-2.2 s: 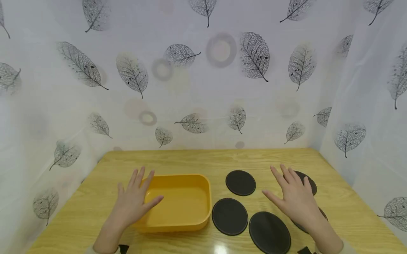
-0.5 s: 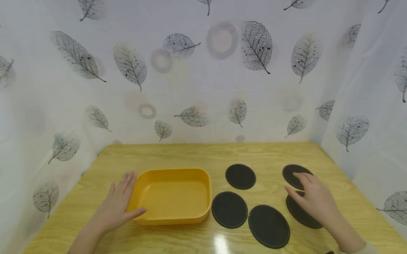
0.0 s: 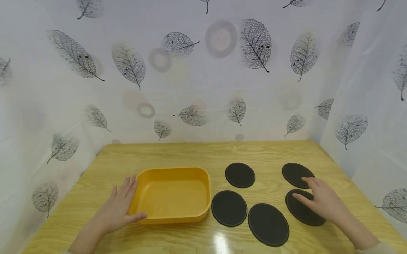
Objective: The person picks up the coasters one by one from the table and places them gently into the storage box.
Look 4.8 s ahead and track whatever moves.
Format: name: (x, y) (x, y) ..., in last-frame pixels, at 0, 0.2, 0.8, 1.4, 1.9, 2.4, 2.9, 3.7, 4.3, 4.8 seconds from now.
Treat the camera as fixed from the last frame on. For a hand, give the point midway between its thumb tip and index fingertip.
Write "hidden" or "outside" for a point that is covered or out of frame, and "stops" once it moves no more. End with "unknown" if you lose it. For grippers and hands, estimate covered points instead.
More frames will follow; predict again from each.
round black coaster: (306, 207) (306, 207) (306, 207) (307, 209) (309, 210) (309, 208) (293, 197) (228, 176) (194, 181) (188, 188)
right hand: (298, 187) (300, 192) (300, 199) (300, 198) (303, 199) (302, 193) (290, 181) (239, 166) (203, 169) (197, 171)

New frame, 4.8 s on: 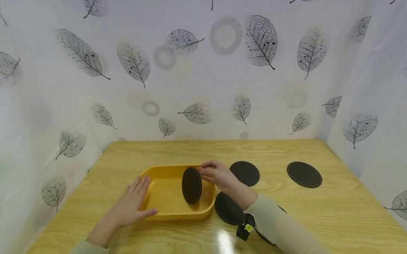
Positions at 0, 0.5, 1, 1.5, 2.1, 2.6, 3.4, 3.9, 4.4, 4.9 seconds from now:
round black coaster: (192, 186) (191, 195) stops
round black coaster: (272, 223) (272, 223) (272, 223) (272, 223) (272, 223) (272, 223) (272, 223) (274, 220) (276, 218) (267, 204)
right hand: (201, 169) (218, 164) (241, 165) (254, 176) (262, 197) (262, 206) (262, 214) (264, 210) (266, 205) (264, 190)

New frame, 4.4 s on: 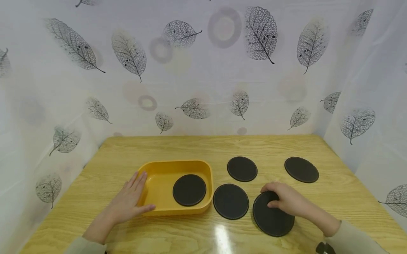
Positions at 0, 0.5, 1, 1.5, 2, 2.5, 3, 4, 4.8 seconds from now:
round black coaster: (273, 213) (265, 199) (238, 183) (210, 175) (191, 178) (192, 182) (191, 188) stops
right hand: (264, 200) (262, 186) (243, 168) (215, 162) (195, 165) (196, 164) (213, 163) (240, 165) (279, 166)

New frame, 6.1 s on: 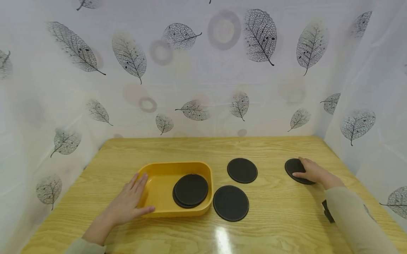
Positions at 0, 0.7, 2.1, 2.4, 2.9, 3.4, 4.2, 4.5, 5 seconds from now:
round black coaster: (301, 171) (302, 169) (291, 169) (268, 170) (236, 171) (202, 178) (192, 190) stops
right hand: (296, 167) (296, 163) (299, 156) (276, 159) (247, 163) (211, 167) (218, 171) (227, 175) (228, 183)

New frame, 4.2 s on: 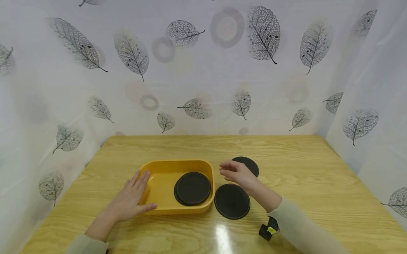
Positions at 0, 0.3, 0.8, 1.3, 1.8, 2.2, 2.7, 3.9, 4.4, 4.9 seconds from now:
round black coaster: (232, 201) (232, 201) (232, 201) (232, 201) (232, 201) (233, 203) (233, 201) (237, 199) (238, 191) (232, 177)
right hand: (220, 169) (229, 173) (230, 181) (229, 190) (228, 192) (228, 192) (229, 197) (235, 186) (239, 180) (236, 166)

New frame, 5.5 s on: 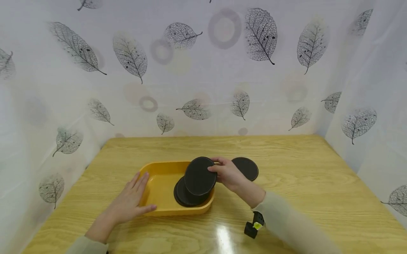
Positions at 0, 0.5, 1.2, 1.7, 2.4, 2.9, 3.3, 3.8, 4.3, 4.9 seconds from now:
round black coaster: (201, 176) (193, 179) (193, 187) stops
right hand: (207, 164) (199, 165) (221, 155) (238, 155) (239, 158) (240, 161) (241, 163) (242, 164) (246, 159) (247, 154)

